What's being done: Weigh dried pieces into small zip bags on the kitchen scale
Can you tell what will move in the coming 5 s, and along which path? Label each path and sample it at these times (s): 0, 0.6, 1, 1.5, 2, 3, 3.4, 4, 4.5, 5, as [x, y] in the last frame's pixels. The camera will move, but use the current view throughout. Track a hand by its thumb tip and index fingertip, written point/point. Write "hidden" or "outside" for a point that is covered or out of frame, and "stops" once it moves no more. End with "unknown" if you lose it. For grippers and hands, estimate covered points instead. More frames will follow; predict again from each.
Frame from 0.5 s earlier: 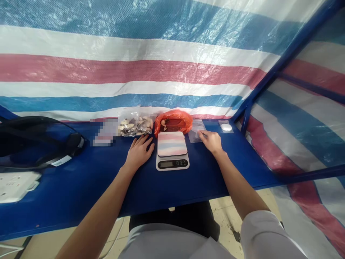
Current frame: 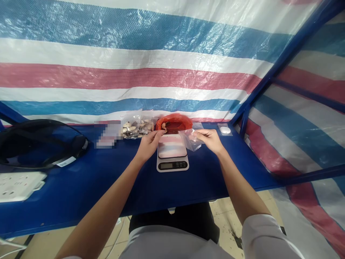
small clear zip bag: [190, 139] [173, 136] [170, 132] [171, 127] [170, 130] [169, 137] [169, 137] [172, 135] [172, 133] [170, 131]
left hand: [162, 132]/[165, 133] [171, 131]/[172, 131] [164, 124]/[163, 127] [166, 119]/[165, 120] [169, 123]/[168, 127] [170, 121]/[168, 130] [172, 122]/[168, 131] [171, 126]/[168, 123] [182, 140]/[169, 117] [176, 135]/[169, 121]
right hand: [193, 133]/[190, 134] [183, 125]/[181, 125] [183, 116]/[176, 122] [173, 120]/[173, 121] [176, 119]/[174, 117] [170, 125]/[171, 129] [170, 128]/[171, 132] [177, 127]/[177, 130] stops

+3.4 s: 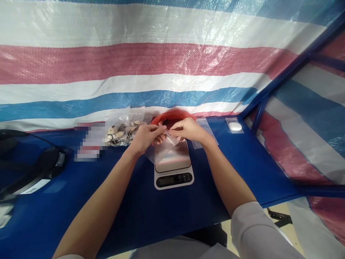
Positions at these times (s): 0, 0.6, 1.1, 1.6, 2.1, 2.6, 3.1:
small clear zip bag: [168, 146] [171, 141] [172, 139] [169, 136] stops
left hand: [170, 126]/[166, 136] [169, 130]/[166, 125] [184, 146]/[166, 117] [177, 140]/[167, 122] [177, 141]/[169, 122] [177, 144]/[169, 120] [176, 139]/[168, 120]
right hand: [168, 134]/[170, 138] [177, 131]/[178, 135] [174, 131]/[178, 136] [175, 128]/[175, 132] [169, 131]/[170, 134] [171, 130]/[169, 133] [167, 132]/[165, 133]

